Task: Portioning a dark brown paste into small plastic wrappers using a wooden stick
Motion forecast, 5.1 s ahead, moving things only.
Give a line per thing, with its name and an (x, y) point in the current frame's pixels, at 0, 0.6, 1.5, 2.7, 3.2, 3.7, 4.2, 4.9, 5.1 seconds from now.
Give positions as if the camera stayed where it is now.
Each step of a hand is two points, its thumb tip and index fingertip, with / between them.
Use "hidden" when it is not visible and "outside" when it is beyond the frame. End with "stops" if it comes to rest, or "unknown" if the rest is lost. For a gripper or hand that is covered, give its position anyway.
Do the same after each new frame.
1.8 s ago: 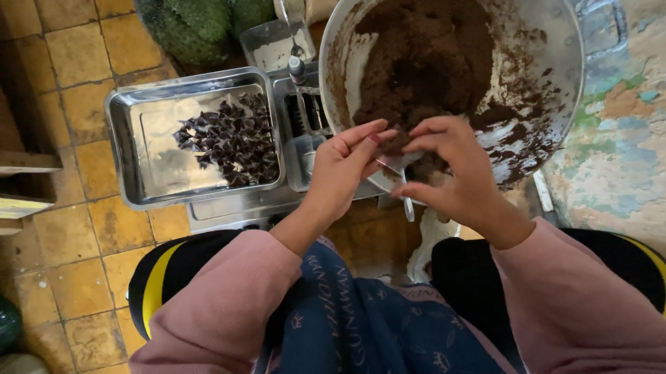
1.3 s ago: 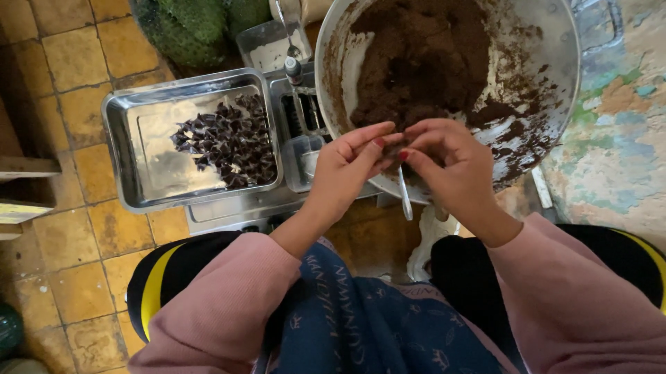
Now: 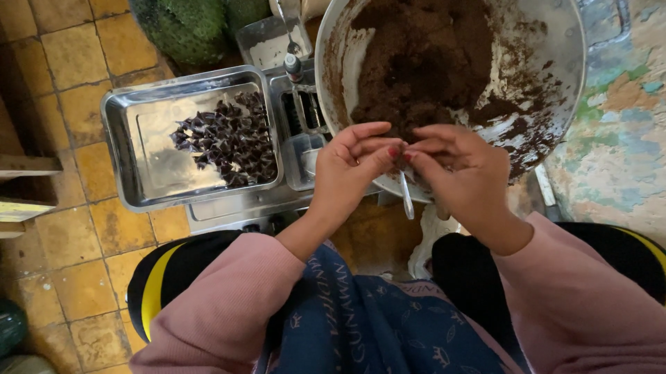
small clear plastic wrapper with brown paste: (401, 155) (397, 145) (406, 156) (380, 160) (352, 183) (297, 183) (314, 185) stops
left hand: (390, 151)/(387, 124) (382, 144)/(390, 126) (394, 160)/(401, 147) (374, 168)/(372, 111) (342, 177)/(339, 169) (290, 187)/(298, 169) (304, 199)/(305, 182) (308, 196)/(307, 182) (308, 195)/(308, 182)
right hand: (414, 155)/(418, 130) (421, 164)/(414, 137) (420, 155)/(416, 146) (395, 173)/(385, 154) (357, 194)/(353, 174) (312, 187)/(301, 173) (323, 198)/(318, 168) (327, 192)/(316, 169) (326, 190)/(313, 174)

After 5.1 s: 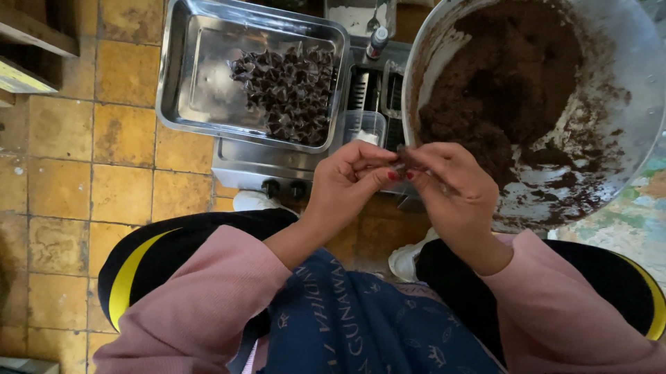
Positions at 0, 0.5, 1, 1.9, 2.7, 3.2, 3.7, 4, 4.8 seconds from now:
small clear plastic wrapper with brown paste: (403, 161) (401, 164) (405, 162) (400, 157) (385, 148) (363, 134) (264, 115) (258, 113) hidden
left hand: (389, 171)/(391, 158) (388, 169)/(391, 157) (389, 168)/(397, 154) (381, 166)/(391, 151) (369, 159)/(376, 136) (383, 241)/(392, 193) (402, 293)/(410, 278) (404, 297)/(413, 283) (394, 317)/(405, 304)
right hand: (415, 172)/(412, 152) (409, 171)/(409, 162) (414, 174)/(417, 154) (416, 164)/(417, 142) (398, 159)/(392, 131) (371, 134)/(365, 124) (259, 122)/(256, 115) (259, 120)/(250, 108) (317, 148)/(311, 145)

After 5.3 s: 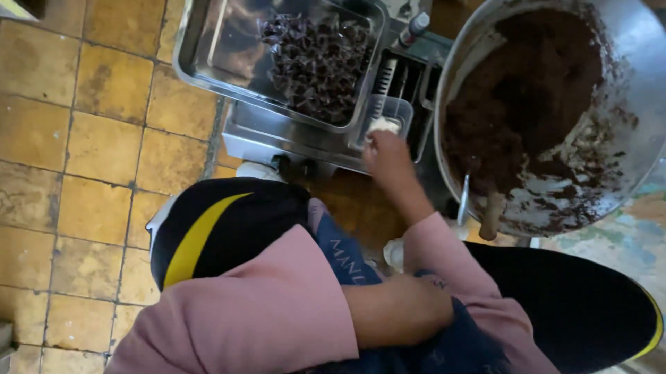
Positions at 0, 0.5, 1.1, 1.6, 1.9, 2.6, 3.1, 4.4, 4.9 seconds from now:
small clear plastic wrapper with brown paste: hidden hidden hidden hidden hidden hidden (434, 142) (458, 131) (461, 124)
metal spoon: (465, 190) (465, 190) (465, 190) (465, 190) (465, 190) (465, 190) (465, 190) (495, 184) (533, 158)
left hand: (416, 334)/(429, 325) (425, 286)/(430, 277) (418, 282)/(426, 255) (421, 281)/(422, 255) (421, 281)/(424, 253) (417, 270)/(418, 248) (408, 211)/(403, 209) (449, 137)/(453, 110) (445, 132)/(451, 127)
right hand: (368, 147)/(369, 143) (375, 134)/(380, 120) (374, 141)/(372, 131) (372, 139)/(374, 123) (373, 136)/(376, 120) (381, 129)/(379, 122) (459, 137)/(459, 125) (492, 184)/(494, 189) (529, 148)/(520, 147)

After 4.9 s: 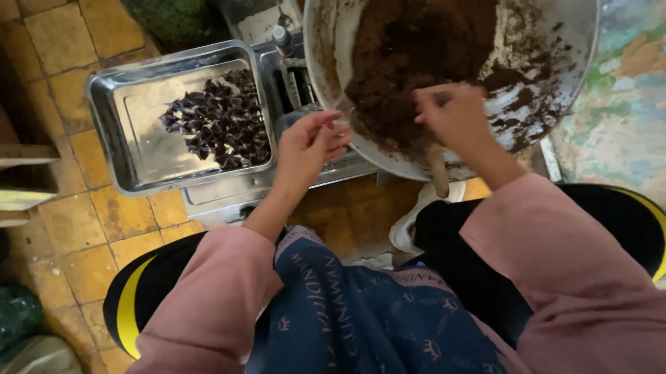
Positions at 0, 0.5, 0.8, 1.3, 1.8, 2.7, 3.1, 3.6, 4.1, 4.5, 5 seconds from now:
small clear plastic wrapper with brown paste: (341, 110) (343, 117) (341, 116) (339, 116) (334, 119) (332, 107) (340, 100) (336, 114) (336, 123) (336, 121) (341, 109)
metal spoon: (429, 100) (438, 85) (410, 112) (390, 133) (377, 147) (375, 127) (432, 85) (439, 78) (460, 48) (430, 43) (421, 40)
left hand: (329, 127)/(337, 116) (334, 126)/(337, 106) (331, 122)/(338, 103) (336, 125)/(342, 106) (338, 132)/(343, 123) (333, 127)/(332, 107) (334, 128)/(334, 108) (332, 137)/(328, 114) (327, 139)/(324, 120) (329, 136)/(329, 115) (334, 129)/(336, 104)
right hand: (419, 93)/(417, 94) (470, 69)/(459, 80) (427, 115)/(416, 105) (400, 144)/(396, 129) (389, 164)/(381, 148) (404, 153)/(383, 134) (466, 96)/(440, 89) (444, 69)/(435, 70) (469, 33)/(458, 39) (438, 31)/(425, 41) (427, 35)/(416, 41)

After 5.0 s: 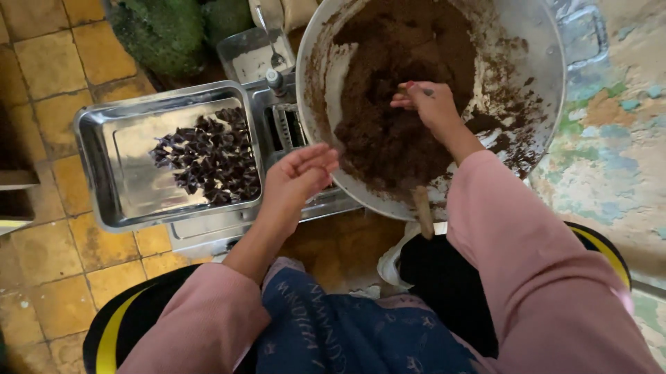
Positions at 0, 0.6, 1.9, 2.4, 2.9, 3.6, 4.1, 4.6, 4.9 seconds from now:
small clear plastic wrapper with brown paste: (330, 155) (316, 128) (365, 125) (365, 125) (374, 131) (395, 143) (395, 132) (395, 137) (384, 127)
metal spoon: (406, 88) (432, 104) (437, 166) (424, 178) (451, 161) (451, 162) (447, 158) (464, 156) (438, 178)
left hand: (322, 173)/(325, 149) (315, 140)/(315, 117) (365, 154)/(364, 119) (359, 140)/(366, 125) (358, 149)/(366, 120) (366, 138)/(378, 126) (379, 154)/(375, 119) (368, 139)/(373, 121) (358, 131)/(372, 120)
right hand: (412, 84)/(401, 87) (469, 95)/(446, 96) (458, 192)/(443, 176) (445, 210)/(428, 193) (467, 187)/(456, 182) (465, 182)/(461, 170) (457, 177)/(458, 159) (487, 174)/(480, 154) (452, 198)/(447, 185)

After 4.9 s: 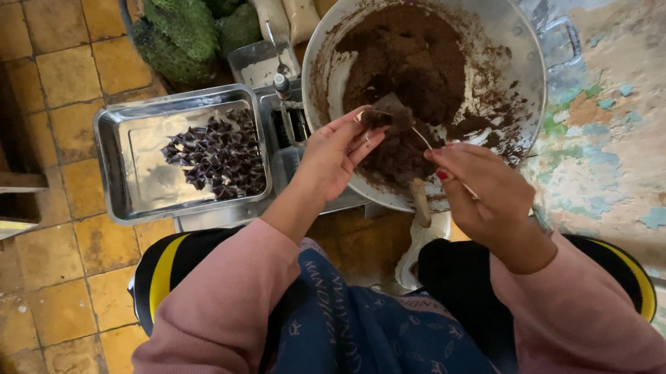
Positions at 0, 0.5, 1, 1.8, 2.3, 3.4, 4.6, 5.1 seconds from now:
small clear plastic wrapper with brown paste: (382, 114) (374, 117) (366, 115) (361, 106) (366, 118) (363, 131) (359, 137) (357, 139)
metal spoon: (430, 146) (425, 147) (421, 147) (434, 134) (417, 142) (423, 135) stops
left hand: (358, 117)/(370, 109) (353, 123)/(366, 109) (351, 123)/(362, 106) (345, 117)/(350, 94) (342, 118)/(350, 97) (336, 123)/(352, 103) (335, 124)/(349, 107) (335, 124)/(346, 109)
right hand: (443, 165)/(438, 152) (436, 170)/(432, 156) (430, 174)/(428, 159) (445, 164)/(435, 150) (445, 165)/(431, 156) (442, 158)/(438, 147) (458, 157)/(446, 149) (452, 159)/(439, 147)

